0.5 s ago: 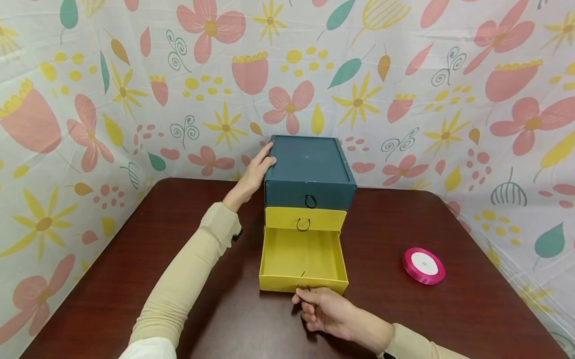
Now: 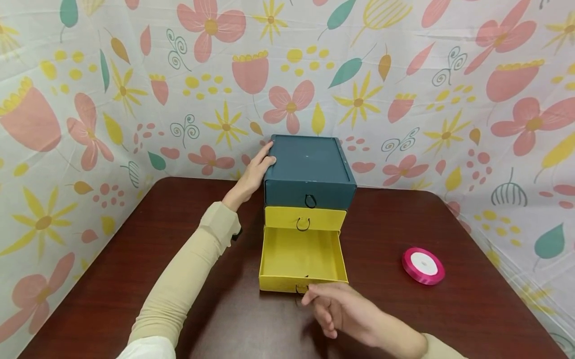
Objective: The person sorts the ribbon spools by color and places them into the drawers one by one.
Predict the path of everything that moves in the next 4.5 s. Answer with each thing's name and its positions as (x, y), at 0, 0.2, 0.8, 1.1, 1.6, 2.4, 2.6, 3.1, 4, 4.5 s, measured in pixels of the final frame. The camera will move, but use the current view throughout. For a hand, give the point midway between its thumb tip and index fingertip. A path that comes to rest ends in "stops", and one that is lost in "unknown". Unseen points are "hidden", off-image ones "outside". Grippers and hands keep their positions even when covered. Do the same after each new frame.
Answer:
pink ribbon spool: (423, 266) (423, 266) (423, 266) (423, 266) (421, 266) (396, 252) (388, 250) (365, 246) (322, 251) (307, 254)
right hand: (319, 296) (340, 269) (412, 231) (415, 248) (417, 254) (390, 245) (381, 240) (361, 237) (317, 247) (303, 251)

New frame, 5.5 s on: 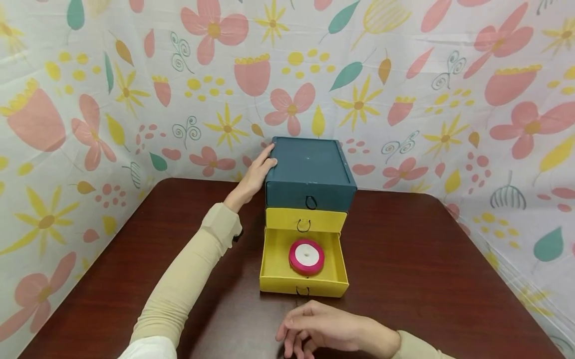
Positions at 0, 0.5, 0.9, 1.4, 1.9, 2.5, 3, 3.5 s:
yellow drawer with black loop handle: (304, 268) (304, 268) (303, 267) (303, 265) (304, 260) (305, 251) (304, 244) (303, 237)
right hand: (293, 331) (300, 293) (303, 296) (304, 294) (306, 288) (307, 275) (307, 262) (305, 250)

